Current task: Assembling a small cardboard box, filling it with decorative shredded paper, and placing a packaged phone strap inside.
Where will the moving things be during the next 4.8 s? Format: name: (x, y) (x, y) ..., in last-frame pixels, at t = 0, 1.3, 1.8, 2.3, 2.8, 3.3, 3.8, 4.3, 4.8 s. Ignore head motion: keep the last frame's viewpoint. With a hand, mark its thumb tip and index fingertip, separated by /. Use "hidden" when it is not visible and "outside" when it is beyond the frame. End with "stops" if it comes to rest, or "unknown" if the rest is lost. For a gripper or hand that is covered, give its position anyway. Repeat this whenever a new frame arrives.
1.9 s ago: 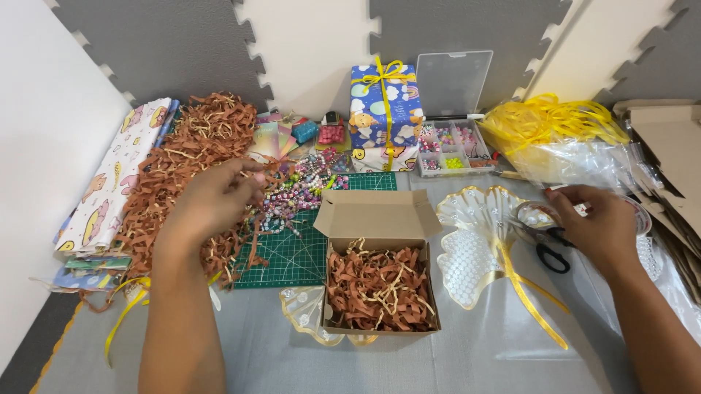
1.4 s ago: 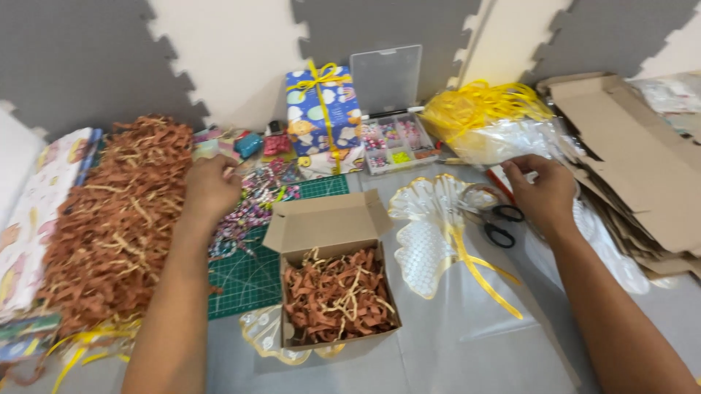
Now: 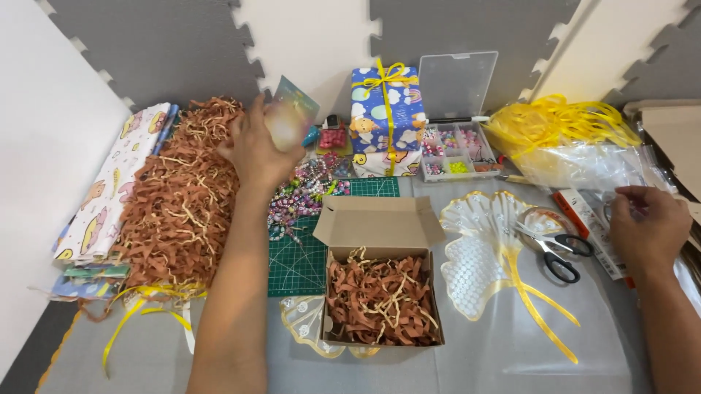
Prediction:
pastel phone strap backing card: (289, 114) (478, 244) (468, 254) (484, 236) (486, 222) (497, 214) (426, 215) (422, 209) (382, 259)
open cardboard box with shredded paper: (381, 288) (381, 288) (381, 288) (385, 285) (391, 258) stops
left hand: (303, 151)/(262, 96) (475, 224)/(479, 207) (459, 214)/(460, 225) (437, 344)/(468, 294) (337, 226)/(314, 204) (350, 205)/(354, 165) (350, 177)/(344, 180) (379, 248)/(368, 233) (363, 244)/(362, 250)
right hand: (621, 196)/(619, 193) (482, 256)/(474, 253) (479, 261)/(468, 251) (499, 237)/(505, 220) (507, 227)/(514, 211) (519, 223)/(519, 214) (447, 226)/(461, 194) (448, 217)/(460, 184) (416, 264)/(430, 217)

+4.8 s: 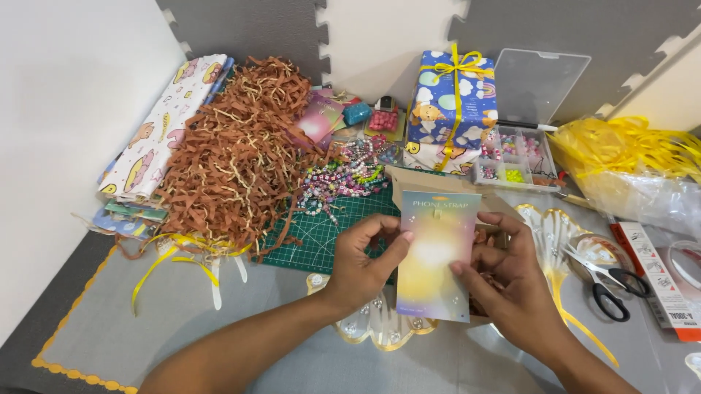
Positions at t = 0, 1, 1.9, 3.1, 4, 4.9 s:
pastel phone strap backing card: (436, 256) (442, 308) (472, 264) (486, 253) stops
beaded phone strap with metal clasp: hidden hidden hidden (306, 161) hidden (322, 169)
left hand: (409, 236)/(406, 241) (432, 271)/(437, 271) (366, 191)/(379, 189) (310, 159)/(314, 148) (326, 181)/(320, 173) (318, 159)/(323, 156)
right hand: (458, 267)/(482, 220) (461, 278)/(445, 260) (483, 256)/(472, 235) (500, 241)/(489, 226) stops

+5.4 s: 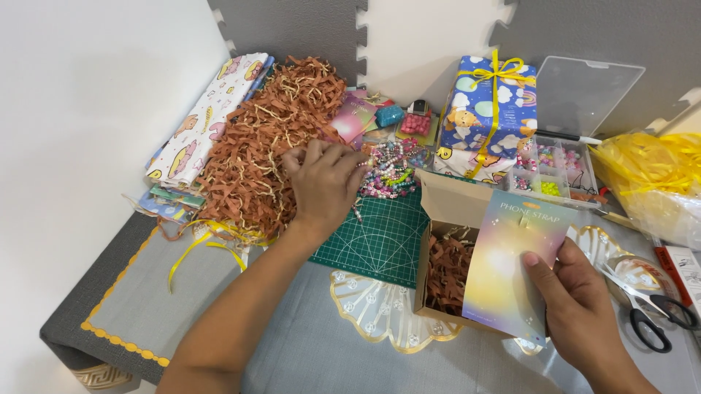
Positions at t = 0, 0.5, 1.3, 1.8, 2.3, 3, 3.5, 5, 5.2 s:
pastel phone strap backing card: (515, 265) (514, 264) (512, 266) (511, 267) (510, 266) (507, 266) (507, 267) (483, 292) (482, 298)
beaded phone strap with metal clasp: (366, 167) (353, 157) (367, 151) (370, 166) (376, 169) (383, 164) (393, 169) (439, 291) (440, 292)
left hand: (370, 163)/(365, 156) (350, 137)/(349, 146) (377, 184)/(359, 113) (381, 185)/(369, 149) (372, 184)/(377, 133) (385, 193)/(359, 109) (404, 196)/(406, 177) (461, 275)/(457, 278) (465, 280)/(460, 280)
right hand: (531, 255)/(521, 237) (530, 254)/(521, 237) (528, 254)/(518, 232) (528, 255)/(517, 237) (526, 256)/(513, 234) (525, 255)/(514, 233) (524, 255)/(514, 232) (500, 282)/(529, 253) (491, 289)/(494, 283)

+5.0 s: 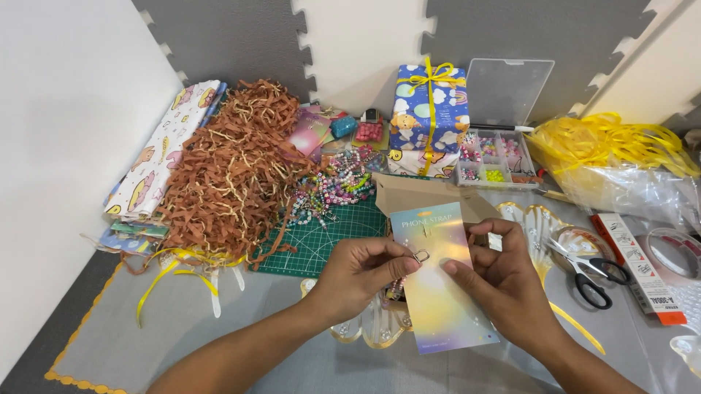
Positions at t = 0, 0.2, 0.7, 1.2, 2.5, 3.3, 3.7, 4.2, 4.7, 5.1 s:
pastel phone strap backing card: (440, 278) (438, 283) (444, 296) (441, 277) (461, 226) (466, 224) (463, 222) (467, 225) (464, 225) (469, 222)
beaded phone strap with metal clasp: (399, 282) (399, 283) (416, 285) (434, 267) (487, 247) (507, 243) (508, 244) (508, 250) stops
left hand: (416, 264)/(414, 268) (419, 268)/(416, 269) (432, 285)/(424, 283) (422, 273)/(423, 268) (487, 238)/(478, 246) (479, 231)/(476, 237) (479, 233)/(472, 243) (482, 240)/(477, 249) (476, 237)/(470, 245) (483, 237)/(477, 242)
right hand: (453, 266)/(476, 236) (446, 273)/(448, 268) (440, 278)/(441, 272) (454, 266)/(455, 264) (491, 242)/(493, 249) (494, 244)/(498, 233) (488, 248)/(496, 230) (496, 248)/(499, 238) (492, 250)/(492, 239) (497, 247)/(500, 239)

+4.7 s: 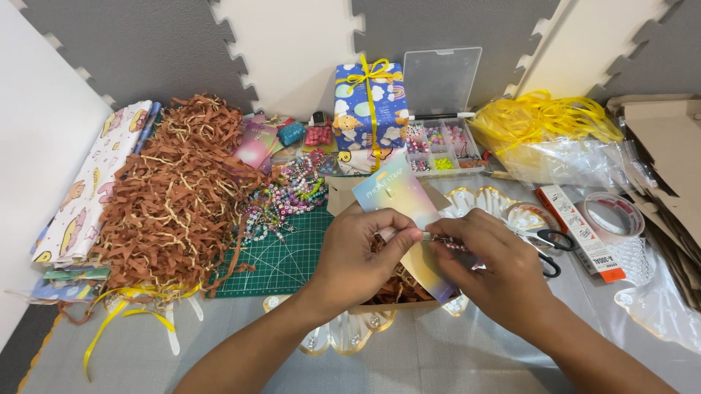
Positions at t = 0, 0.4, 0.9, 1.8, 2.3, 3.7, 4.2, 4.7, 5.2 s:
pastel phone strap backing card: (407, 221) (411, 218) (428, 223) (432, 221) (440, 229) (462, 227) (434, 234) (434, 229) (433, 227)
beaded phone strap with metal clasp: (447, 241) (451, 242) (464, 225) (449, 231) (457, 230) (459, 233) stops
left hand: (420, 232)/(417, 240) (424, 232)/(422, 237) (425, 245)/(360, 179) (417, 225)/(426, 238) (421, 230)/(413, 260) (432, 251)/(440, 275) (423, 226)/(421, 257) (424, 231)/(420, 239) (422, 229)/(430, 227)
right hand: (436, 243)/(434, 232) (439, 239)/(439, 231) (455, 221)/(454, 211) (438, 230)/(444, 220) (450, 229)/(453, 213) (452, 229)/(457, 223) (446, 231)/(451, 220) (442, 227)/(448, 224) (440, 229)/(444, 225)

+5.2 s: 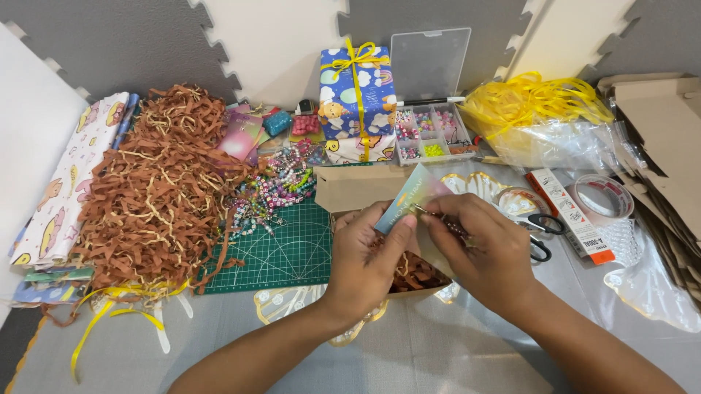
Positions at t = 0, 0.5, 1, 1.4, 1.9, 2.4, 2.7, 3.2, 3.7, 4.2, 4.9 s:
pastel phone strap backing card: (423, 217) (406, 243) (357, 252) (275, 230) (291, 224) (291, 273) (276, 294) (316, 322) (326, 323) (336, 274) (328, 244)
beaded phone strap with metal clasp: (449, 224) (435, 229) (399, 260) (316, 247) (319, 226) (318, 227) (304, 220) (297, 232) (302, 231) (310, 206) (308, 209)
left hand: (411, 219)/(419, 217) (400, 208)/(392, 222) (356, 205)/(362, 172) (261, 191)/(261, 181) (270, 186)/(277, 172) (285, 202)/(299, 194) (280, 212)/(292, 210) (286, 230)/(290, 232) (291, 229)/(296, 231) (302, 246)/(302, 203) (301, 220)/(307, 204)
right hand: (429, 218)/(433, 214) (413, 225)/(418, 213) (385, 229)/(381, 209) (308, 213)/(304, 200) (305, 200)/(298, 188) (318, 212)/(310, 200) (307, 227)/(303, 209) (294, 233)/(283, 223) (300, 234)/(290, 222) (315, 206)/(305, 196) (315, 209)/(305, 202)

